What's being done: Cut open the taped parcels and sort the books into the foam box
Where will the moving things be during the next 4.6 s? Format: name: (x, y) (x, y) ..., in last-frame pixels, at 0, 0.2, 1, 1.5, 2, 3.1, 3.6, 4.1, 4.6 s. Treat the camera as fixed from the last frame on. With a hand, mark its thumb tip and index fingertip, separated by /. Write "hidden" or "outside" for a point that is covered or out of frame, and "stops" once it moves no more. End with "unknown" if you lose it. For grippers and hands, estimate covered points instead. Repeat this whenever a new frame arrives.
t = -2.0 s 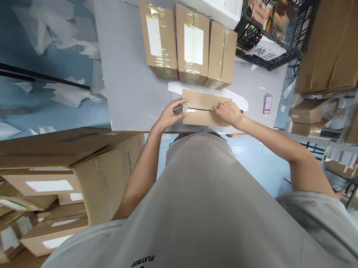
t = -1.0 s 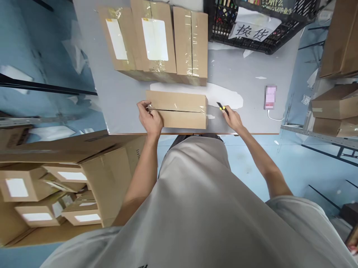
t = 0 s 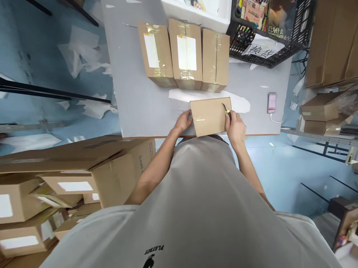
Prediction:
yellow and black utility knife: (227, 112) (229, 115) (198, 126) (195, 127) (193, 121) (239, 127) (242, 118) (239, 119) (238, 116)
left hand: (195, 116)/(194, 110) (187, 105)/(190, 101) (199, 108)/(198, 103) (199, 109)/(199, 103) (200, 107)/(199, 104) (200, 103)/(198, 97) (231, 117)/(228, 114) (226, 116)/(225, 112) (227, 117)/(226, 112)
right hand: (228, 115)/(228, 113) (229, 116)/(230, 113) (202, 130)/(201, 120) (199, 133)/(202, 122) (200, 134)/(202, 126) (235, 128)/(236, 126) (236, 121)/(233, 118) (234, 123)/(230, 118) (234, 123)/(232, 121)

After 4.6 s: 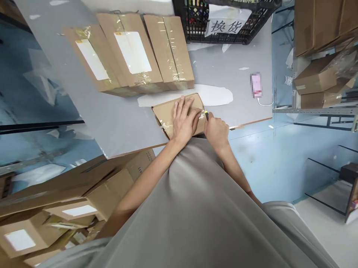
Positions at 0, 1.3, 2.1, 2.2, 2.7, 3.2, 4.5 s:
small taped cardboard box: (178, 116) (182, 118) (174, 119) (170, 121) (165, 125) (183, 111) (183, 108)
yellow and black utility knife: (207, 115) (213, 129) (226, 106) (224, 106) (219, 111) stops
left hand: (200, 116)/(200, 110) (203, 118)/(202, 112) (164, 124)/(144, 112) (150, 127)/(133, 118) (128, 131)/(128, 126) (154, 108)/(158, 108) (176, 135)/(183, 122)
right hand: (209, 121)/(208, 119) (214, 132)/(213, 132) (225, 112)/(228, 107) (223, 112)/(226, 107) (196, 107)/(194, 115) (204, 109)/(207, 108) (185, 108)/(185, 96)

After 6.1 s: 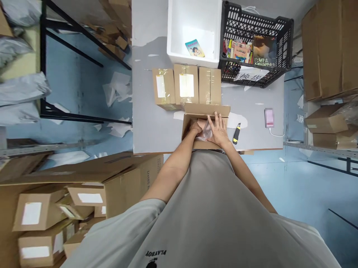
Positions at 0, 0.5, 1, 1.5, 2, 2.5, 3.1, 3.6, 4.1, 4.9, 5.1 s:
small taped cardboard box: (205, 127) (205, 126) (204, 126) (202, 128) (192, 134) stops
small orange picture book: hidden hidden hidden (204, 125) (203, 121) (204, 117) (202, 126) (205, 120) (193, 111) (200, 116) (199, 115)
left hand: (213, 127)/(205, 127) (207, 132)/(203, 132) (211, 134)/(207, 133) (203, 131)/(202, 132) (198, 123)/(198, 121) (195, 122)/(195, 123) (174, 116)/(176, 114) (188, 121)/(194, 123) (191, 120)/(194, 119) stops
right hand: (207, 139)/(208, 116) (207, 140)/(208, 118) (207, 140)/(209, 119) (208, 136)/(208, 118) (208, 122)/(206, 123) (206, 123)/(211, 125) (209, 132)/(210, 132) (205, 130)/(207, 122) (201, 124)/(204, 115) (206, 120)/(202, 125) (209, 118)/(207, 110)

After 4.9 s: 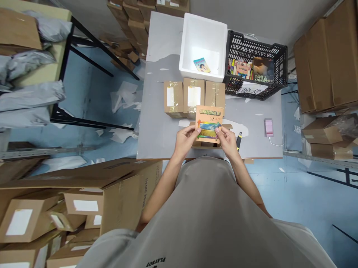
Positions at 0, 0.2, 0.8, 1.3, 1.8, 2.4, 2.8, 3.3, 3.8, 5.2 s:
small orange picture book: (209, 124) (207, 123) (212, 124) (207, 124) (210, 119) (207, 125) (205, 121) (210, 128) (200, 122) (206, 131)
left hand: (202, 128)/(202, 127) (201, 127)/(200, 127) (205, 130)/(201, 122) (197, 127)/(198, 127) (212, 133)/(210, 127) (199, 129)/(201, 131) (202, 129)/(202, 129) (205, 131)/(202, 124) (199, 127)/(198, 125) (195, 130)/(194, 129)
right hand: (215, 128)/(209, 132) (217, 126)/(214, 119) (216, 128)/(212, 125) (215, 126)/(215, 119) (208, 129)/(206, 123) (215, 126)/(209, 124) (206, 129)/(209, 120) (214, 129)/(211, 129) (208, 129)/(209, 120) (212, 129)/(209, 128)

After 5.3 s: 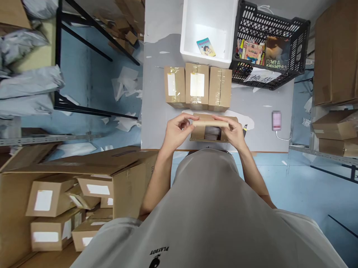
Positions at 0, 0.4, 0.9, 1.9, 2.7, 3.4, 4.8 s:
small orange picture book: (210, 123) (208, 121) (207, 123) (213, 115) (193, 118) (211, 125) (213, 38)
left hand: (199, 123)/(197, 121) (196, 120)/(199, 117) (197, 118)/(198, 121) (224, 132)/(224, 126) (202, 113)/(210, 112) (207, 125)/(203, 124) (187, 125)/(187, 129)
right hand: (217, 123)/(213, 118) (222, 122)/(215, 114) (219, 119)/(220, 132) (203, 120)/(197, 121) (191, 137)/(188, 129) (222, 120)/(222, 120) (239, 128)/(238, 128)

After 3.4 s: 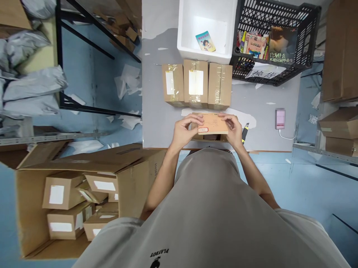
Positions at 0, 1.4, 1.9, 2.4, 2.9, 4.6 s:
small taped cardboard box: (213, 132) (213, 132) (220, 136) (271, 186) (303, 214) (285, 158)
small orange picture book: (212, 124) (213, 30) stops
left hand: (205, 126)/(200, 125) (185, 124)/(187, 129) (192, 134)/(192, 135) (222, 158)/(220, 150) (272, 196)/(267, 184) (261, 160)/(261, 159)
right hand: (221, 120)/(221, 120) (240, 128)/(239, 127) (234, 133)/(232, 131) (268, 163)/(263, 154) (311, 214)/(299, 204) (287, 155)/(284, 155)

